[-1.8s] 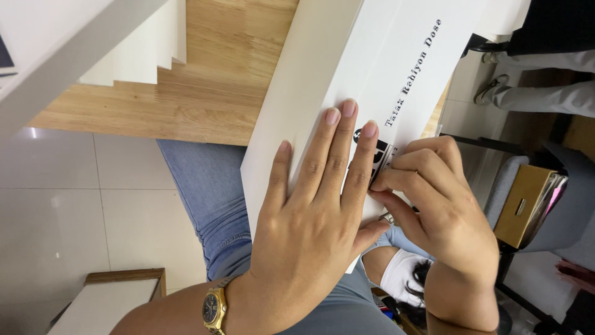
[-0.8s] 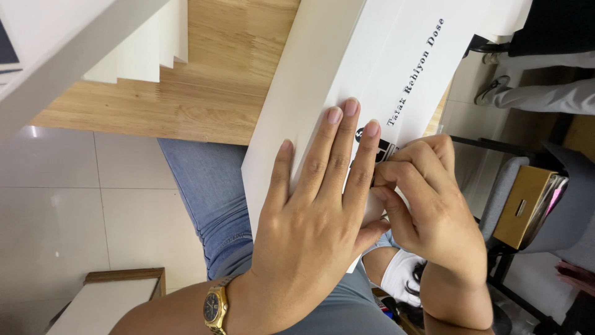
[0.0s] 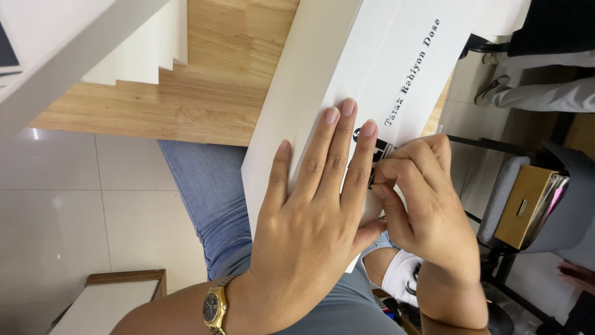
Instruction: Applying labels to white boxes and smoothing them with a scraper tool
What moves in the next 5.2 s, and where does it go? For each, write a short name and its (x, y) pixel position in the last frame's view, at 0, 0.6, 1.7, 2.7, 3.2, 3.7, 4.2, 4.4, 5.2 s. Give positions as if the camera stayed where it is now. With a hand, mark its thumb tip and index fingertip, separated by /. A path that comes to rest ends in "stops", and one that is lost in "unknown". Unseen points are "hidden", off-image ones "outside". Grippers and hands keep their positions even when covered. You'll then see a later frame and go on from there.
white lidded box with black logo: (357, 89) (357, 89) (361, 90) (385, 104) (371, 95) stops
black and white scraper: hidden hidden hidden (399, 100) (445, 164) (440, 171) (440, 183) (441, 183) (445, 170)
left hand: (393, 218)/(372, 121) (387, 221)/(373, 122) (384, 223)/(375, 122) (406, 203)/(396, 91) (400, 221)/(421, 115) (400, 218)/(420, 116) (400, 214)/(421, 116) (398, 217)/(424, 116) (399, 219)/(421, 113)
right hand: (393, 176)/(380, 180) (392, 168)/(384, 176) (389, 213)/(376, 202) (389, 108)/(400, 92) (410, 171)/(439, 137) (409, 170)/(431, 148) (415, 174)/(430, 161) (414, 173)/(433, 163) (411, 167)/(439, 150)

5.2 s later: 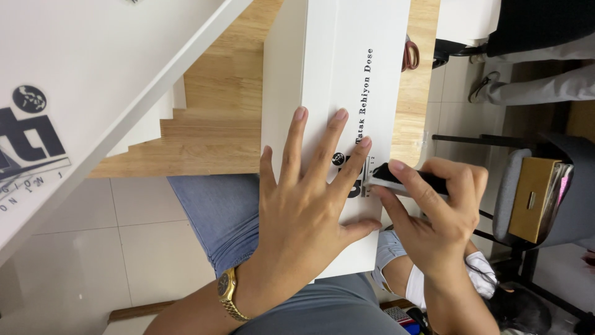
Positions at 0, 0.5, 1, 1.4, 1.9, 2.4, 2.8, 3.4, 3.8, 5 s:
white lidded box with black logo: (333, 123) (333, 125) (333, 124) (333, 124) (333, 124) (339, 117) (345, 115) (349, 115) (343, 123) (368, 131)
black and white scraper: (405, 182) (403, 191) (403, 177) (403, 182) (404, 189) (386, 139) (387, 138) (391, 137) hidden hidden
left hand: (377, 228)/(371, 140) (376, 228)/(371, 142) (375, 230)/(373, 141) (376, 228)/(373, 142) (375, 228)/(372, 144) (379, 200)/(371, 139) (372, 184)/(372, 136) (364, 186)/(347, 124) (350, 176)/(298, 123) (389, 126)/(427, 101)
right hand: (378, 181)/(396, 166) (377, 189)/(394, 169) (376, 182)/(395, 159) (375, 186)/(393, 160) (381, 187)/(402, 162) (372, 135)/(380, 126) (355, 140)/(368, 128) (384, 157)/(399, 127) (394, 192)/(405, 156) (423, 167)/(427, 149)

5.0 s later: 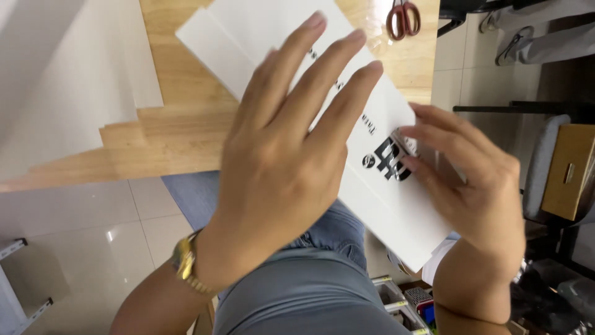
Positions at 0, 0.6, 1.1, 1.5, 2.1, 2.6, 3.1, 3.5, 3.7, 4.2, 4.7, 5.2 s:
white lidded box with black logo: (325, 121) (318, 94) (316, 94) (310, 88) (308, 88) (308, 89) (306, 87) stops
left hand: (338, 116)/(378, 81) (359, 90)/(382, 40) (357, 91)/(381, 41) (355, 88)/(377, 41) (355, 88)/(376, 41) (354, 91)/(375, 44) (354, 91)/(375, 41) (355, 89)/(372, 43) stops
right hand: (403, 157)/(404, 135) (394, 143)/(397, 132) (392, 139)/(394, 131) (392, 139)/(393, 134) (390, 137)/(394, 132) (394, 138)/(399, 131) (397, 126)/(394, 127) (411, 121)/(400, 134) (411, 126)/(403, 136) (397, 125)/(397, 134) (410, 122)/(404, 140) (396, 126)/(397, 134)

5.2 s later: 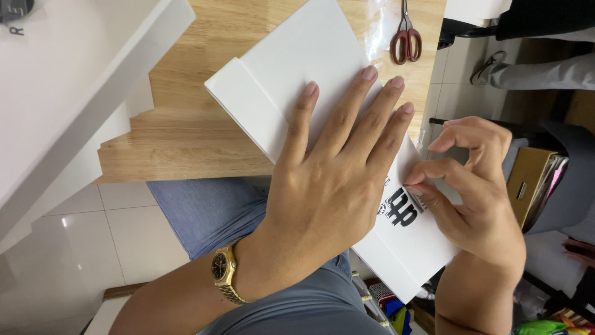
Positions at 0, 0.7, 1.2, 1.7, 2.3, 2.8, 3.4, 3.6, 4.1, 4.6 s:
white lidded box with black logo: (333, 138) (330, 135) (328, 135) (328, 136) (327, 135) (328, 134) (328, 138) (333, 142) (339, 150) (336, 159)
left hand: (393, 154)/(409, 107) (391, 155)/(409, 105) (389, 154)/(406, 103) (389, 154)/(406, 102) (386, 154)/(407, 102) (389, 152)/(406, 103) (391, 157)/(413, 107) (391, 157)/(414, 108) (409, 186)/(417, 108) (382, 179)/(434, 81)
right hand: (411, 173)/(412, 182) (410, 178)/(413, 173) (421, 167)/(412, 185) (421, 171)/(414, 186) (423, 178)/(417, 188) (412, 188)/(417, 175) (428, 201)/(409, 183) (426, 200)/(408, 179) (415, 232)/(410, 173) (383, 248)/(404, 184)

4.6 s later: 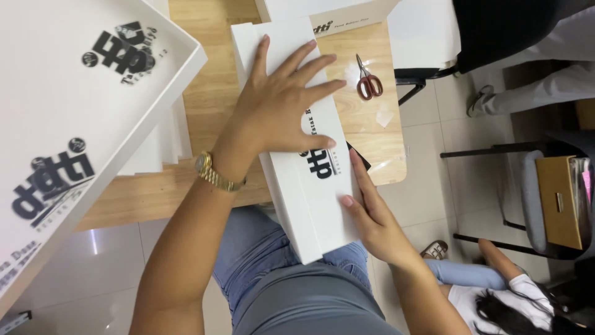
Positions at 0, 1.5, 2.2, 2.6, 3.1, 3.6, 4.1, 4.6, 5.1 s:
white lidded box with black logo: (299, 140) (279, 164) stops
black and white scraper: (359, 156) (328, 171) (335, 184) (334, 172) (333, 176) (333, 176) (334, 182) (336, 186) (340, 194)
left hand: (333, 148)/(344, 82) (310, 66)/(279, 41) (309, 66)/(277, 42) (308, 65)/(278, 44) (309, 64)/(279, 45) (310, 65)/(282, 52) stops
right hand: (346, 196)/(354, 153) (312, 184)/(314, 149) (318, 193)/(318, 160) (313, 176)/(315, 148) (307, 176)/(315, 155) (306, 176)/(314, 158) (308, 185)/(314, 170) (310, 191)/(314, 176) (315, 196)/(319, 181)

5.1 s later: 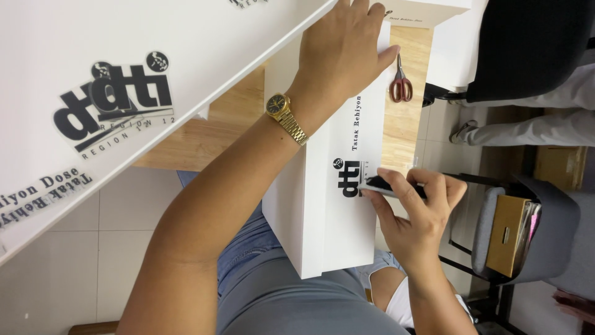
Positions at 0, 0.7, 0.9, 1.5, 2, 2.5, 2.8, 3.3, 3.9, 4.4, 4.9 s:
white lidded box with black logo: (329, 145) (329, 146) (329, 145) (347, 124) (345, 119) (344, 120) (344, 121) (357, 113) (361, 113) (357, 118) (358, 116)
black and white scraper: (392, 188) (404, 184) (424, 152) (373, 151) stops
left hand: (398, 48)/(372, 25) (397, 47)/(373, 21) (393, 50)/(393, 9) (366, 180)/(384, 144) (364, 173)/(388, 141) (357, 173)/(389, 143) (368, 181)/(389, 143) (388, 169)/(381, 174) (382, 171)/(383, 177) (378, 176)/(379, 179) (385, 172)/(382, 177)
right hand: (370, 185)/(382, 171) (386, 185)/(414, 162) (413, 153)/(439, 131) (369, 161)/(380, 145) (376, 160)/(390, 145) (380, 159)/(394, 143) (381, 158)/(395, 143) (397, 159)/(415, 145) (402, 167)/(419, 153) (406, 170)/(423, 155) (411, 184)/(430, 166)

